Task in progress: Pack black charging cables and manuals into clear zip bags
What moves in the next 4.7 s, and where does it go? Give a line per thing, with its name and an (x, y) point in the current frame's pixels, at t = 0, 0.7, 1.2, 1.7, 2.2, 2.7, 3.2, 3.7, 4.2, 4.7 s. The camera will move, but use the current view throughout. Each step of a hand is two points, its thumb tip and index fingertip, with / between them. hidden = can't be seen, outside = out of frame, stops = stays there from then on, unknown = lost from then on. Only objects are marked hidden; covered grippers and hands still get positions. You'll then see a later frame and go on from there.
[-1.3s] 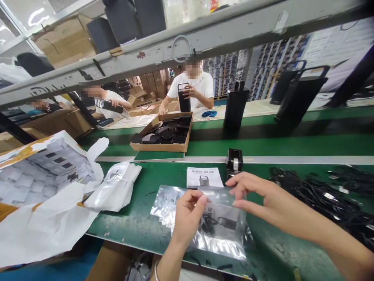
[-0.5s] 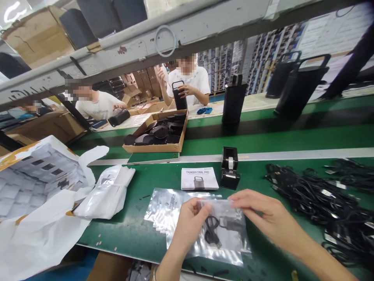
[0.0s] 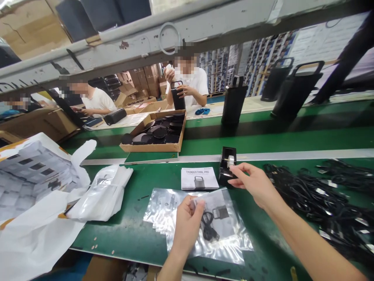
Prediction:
clear bag with manual and cable: (215, 219) (215, 215) (166, 253) hidden hidden hidden hidden hidden hidden hidden
white Thunder Trail Pro manual: (199, 179) (199, 179) (199, 179) (193, 179) (212, 220) (266, 221) (272, 225) (271, 234) (264, 231) (259, 251)
clear zip bag: hidden hidden hidden (208, 242) (208, 242) (215, 235) (214, 232) (213, 233) (213, 232) (204, 230)
left hand: (204, 198)/(203, 207) (206, 200)/(206, 209) (157, 225)/(151, 233) (130, 278)/(130, 279) (193, 219)/(202, 221) (222, 237)/(220, 237) (226, 229)/(229, 237) (223, 229)/(226, 233) (220, 226)/(225, 233) (224, 228)/(229, 236)
right hand: (230, 166)/(230, 174) (217, 203)/(226, 222) (222, 208)/(219, 210) (205, 188)/(199, 182) (220, 220)/(213, 206) (276, 220)/(270, 223) (284, 226)/(274, 227) (286, 237)/(276, 234) (278, 238)/(268, 233) (269, 254)/(266, 264)

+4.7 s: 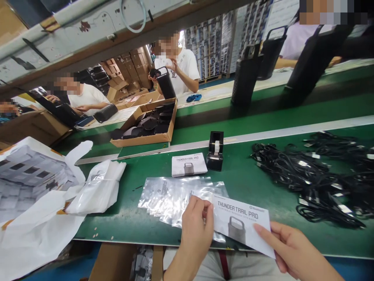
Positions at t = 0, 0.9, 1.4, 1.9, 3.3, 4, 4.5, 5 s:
white Thunder Trail Pro manual: (240, 222) (198, 196) (198, 196) (199, 195) (192, 199) (186, 201) (187, 206) (174, 198)
clear zip bag: (190, 211) (198, 203) (198, 202) (200, 203) (195, 206) (191, 209) (190, 213) (177, 203)
coiled black charging cable: hidden hidden hidden hidden hidden (220, 212) (211, 208) (181, 204)
pile of black cables: (307, 176) (341, 172) (317, 175) (306, 177) (289, 170) (279, 171) stops
left hand: (209, 207)/(214, 213) (217, 204)/(216, 215) (219, 206)/(216, 214) (218, 206)/(218, 215) (214, 207)/(217, 216) (210, 205)/(214, 213) (212, 210)/(217, 219) (176, 184)/(177, 179)
right hand: (249, 224)/(247, 233) (283, 149)/(292, 146) (284, 150)/(284, 143) (336, 153)/(332, 151) (235, 168)/(226, 172) (222, 204)/(224, 214) (218, 207)/(211, 205) (184, 194)/(191, 196)

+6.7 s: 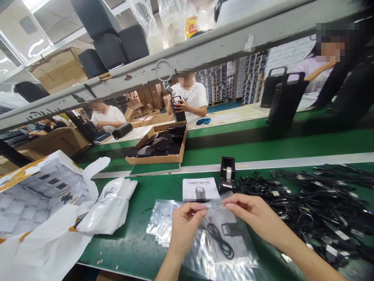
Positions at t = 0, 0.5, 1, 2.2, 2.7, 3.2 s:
white Thunder Trail Pro manual: (225, 232) (224, 233) (221, 232) (213, 228) outside hidden
clear zip bag: (225, 232) (224, 233) (221, 232) (213, 228) outside hidden
left hand: (206, 211)/(205, 207) (190, 203)/(194, 193) (208, 213)/(208, 222) (207, 217)/(207, 229) outside (153, 250)/(161, 247)
right hand: (226, 202)/(221, 207) (235, 210)/(227, 217) (225, 178)/(231, 190) (214, 218)/(221, 218) (208, 211)/(202, 201) (201, 193)/(205, 199)

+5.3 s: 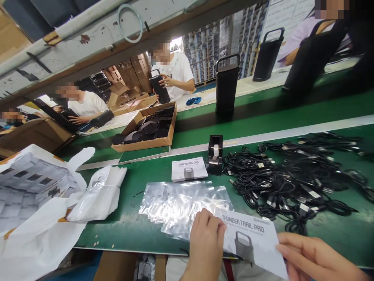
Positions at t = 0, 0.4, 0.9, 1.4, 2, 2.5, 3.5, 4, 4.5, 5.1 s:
white Thunder Trail Pro manual: (250, 240) (235, 213) (239, 213) (233, 218) (192, 205) (189, 211) (170, 198) (188, 231) (209, 220) (215, 214)
clear zip bag: (193, 220) (192, 220) (190, 222) (191, 222) (194, 218) (193, 221) (181, 207) (197, 225) (212, 219) (217, 215)
coiled black charging cable: hidden hidden hidden hidden hidden (240, 188) (176, 204) (185, 229) (199, 228) (207, 226)
left hand: (218, 225)/(224, 227) (204, 214)/(208, 209) (214, 229)/(207, 201) (209, 212)/(213, 215) (209, 210)/(214, 216) (209, 210)/(212, 216) (160, 187)/(164, 190) (179, 195)/(182, 197) (197, 197)/(197, 193) (201, 196)/(201, 202)
right hand: (266, 244)/(270, 254) (252, 213)/(255, 222) (257, 215)/(261, 224) (250, 216)/(253, 226) (229, 197)/(221, 196) (248, 189)/(245, 188) (170, 189)/(175, 195) (201, 198)/(197, 191) (213, 189)/(216, 193) (224, 176)/(219, 172)

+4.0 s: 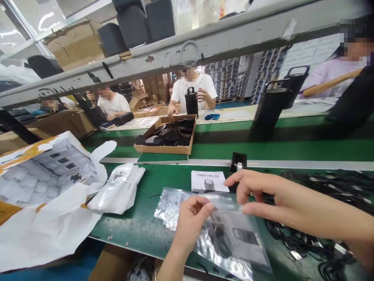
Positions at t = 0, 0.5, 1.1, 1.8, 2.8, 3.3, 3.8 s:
white Thunder Trail Pro manual: (237, 237) (246, 233) (249, 232) (227, 221) (222, 221) (159, 273) hidden
clear zip bag: (234, 237) (244, 235) (247, 233) (227, 223) (222, 225) (159, 273) hidden
coiled black charging cable: (219, 238) (229, 242) (235, 242) (218, 233) (225, 241) hidden hidden
left hand: (213, 203)/(212, 206) (226, 210)/(224, 206) (229, 209)/(226, 217) (213, 205)/(211, 213) (214, 208)/(212, 216) (158, 251)/(151, 265) unknown
right hand: (244, 208)/(238, 202) (246, 205)/(247, 210) (255, 194)/(248, 189) (240, 180)/(239, 185) (224, 215)/(244, 240) (248, 210)/(256, 218) (218, 187)/(212, 185)

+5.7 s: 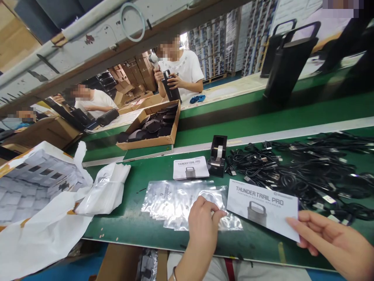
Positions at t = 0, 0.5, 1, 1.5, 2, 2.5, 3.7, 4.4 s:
white Thunder Trail Pro manual: (262, 209) (257, 220) (251, 231) (195, 208) (192, 209) (189, 213) (179, 212) (158, 220)
clear zip bag: (196, 211) (197, 211) (195, 211) (199, 212) (195, 215) (194, 218) (189, 209) (168, 218)
coiled black charging cable: hidden hidden hidden hidden (244, 187) (232, 205) (178, 225) (156, 240)
left hand: (223, 211)/(222, 214) (215, 210)/(221, 218) (218, 215)/(224, 220) (220, 216)/(226, 221) (216, 212)/(220, 219) (215, 208)/(217, 213) (169, 188)/(173, 190) (151, 192)/(156, 198)

